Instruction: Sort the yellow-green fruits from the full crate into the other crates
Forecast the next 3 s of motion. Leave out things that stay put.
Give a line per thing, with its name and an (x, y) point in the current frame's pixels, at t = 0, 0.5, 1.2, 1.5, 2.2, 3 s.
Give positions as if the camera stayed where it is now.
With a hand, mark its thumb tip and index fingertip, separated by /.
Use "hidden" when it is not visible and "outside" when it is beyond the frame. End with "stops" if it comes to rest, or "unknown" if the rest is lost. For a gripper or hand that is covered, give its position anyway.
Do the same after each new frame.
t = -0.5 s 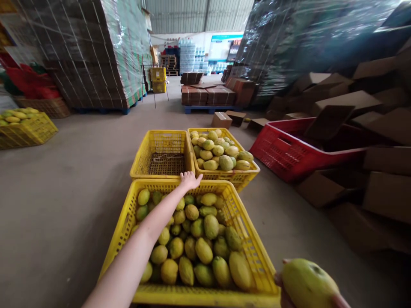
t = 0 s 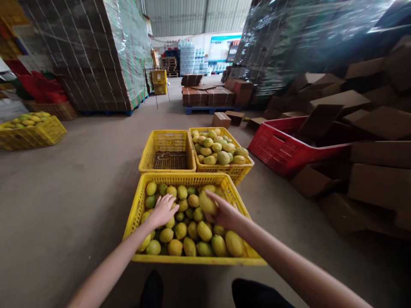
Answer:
large bumpy blemished yellow fruit: hidden hidden hidden (175, 194) (152, 203) (141, 197)
right hand: (205, 187)/(203, 193) (240, 163)/(235, 162) (252, 185)/(249, 185) (250, 187)/(248, 186) (218, 192)/(218, 193) (173, 232)/(172, 224)

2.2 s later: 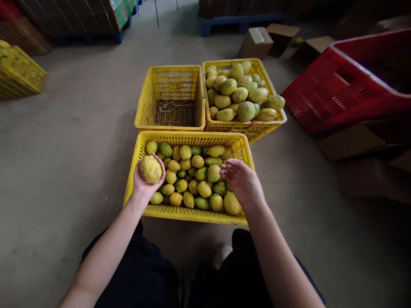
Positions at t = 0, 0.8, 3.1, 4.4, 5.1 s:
large bumpy blemished yellow fruit: (150, 169) (137, 163) hidden (183, 172) (184, 169)
left hand: (144, 159)/(151, 154) (131, 157)/(135, 149) unknown
right hand: (230, 162)/(230, 162) (176, 188)/(175, 181) (206, 165)/(202, 156) (193, 176)/(203, 162) (187, 182)/(203, 160)

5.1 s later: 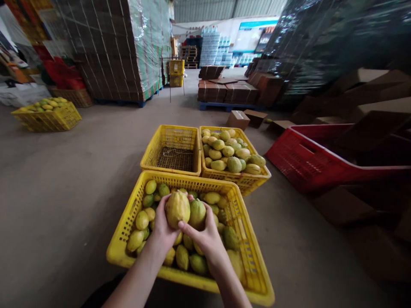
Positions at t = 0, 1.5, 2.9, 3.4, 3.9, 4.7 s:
large bumpy blemished yellow fruit: (178, 209) (182, 216) (206, 214) (210, 218) (213, 219) (209, 227)
smaller yellow-green fruit: (197, 213) (187, 197) (185, 202) (185, 206) (187, 214) (183, 221)
left hand: (173, 194)/(182, 188) (177, 199)/(182, 193) (194, 209)/(185, 192) (201, 217)/(191, 195) (194, 206)/(192, 200) (183, 201)/(189, 206)
right hand: (179, 219)/(196, 202) (186, 208)/(189, 191) (195, 218)/(206, 198) (194, 226)/(205, 203) (209, 206)/(209, 208) (218, 216)/(211, 214)

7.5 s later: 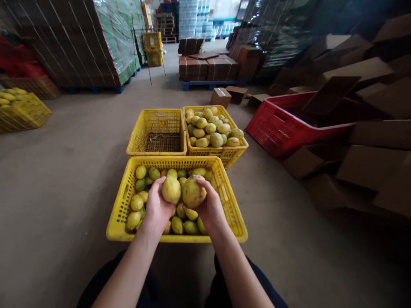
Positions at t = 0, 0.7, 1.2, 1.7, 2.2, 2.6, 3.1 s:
large bumpy blemished yellow fruit: hidden (195, 189) (197, 184) (201, 186) (200, 190) (210, 187) (201, 188)
smaller yellow-green fruit: (171, 189) (168, 187) (172, 182) (168, 184) (170, 189) (177, 185) (173, 134)
left hand: (167, 176)/(172, 173) (162, 174)/(168, 169) (165, 178)/(176, 170) (164, 176)/(169, 167) (166, 179)/(169, 173) (173, 176)/(175, 174) (176, 192)/(182, 187)

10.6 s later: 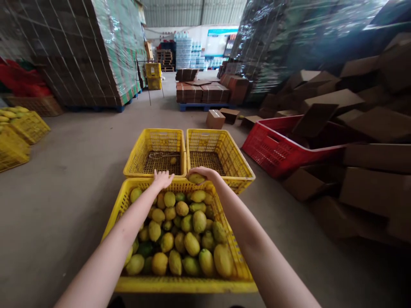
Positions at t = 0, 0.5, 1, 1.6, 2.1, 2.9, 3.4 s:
large wrinkled green fruit: (198, 207) (198, 207) hidden hidden (190, 209) (219, 215) (234, 207)
left hand: (174, 175)/(169, 174) (167, 185)/(164, 176) unknown

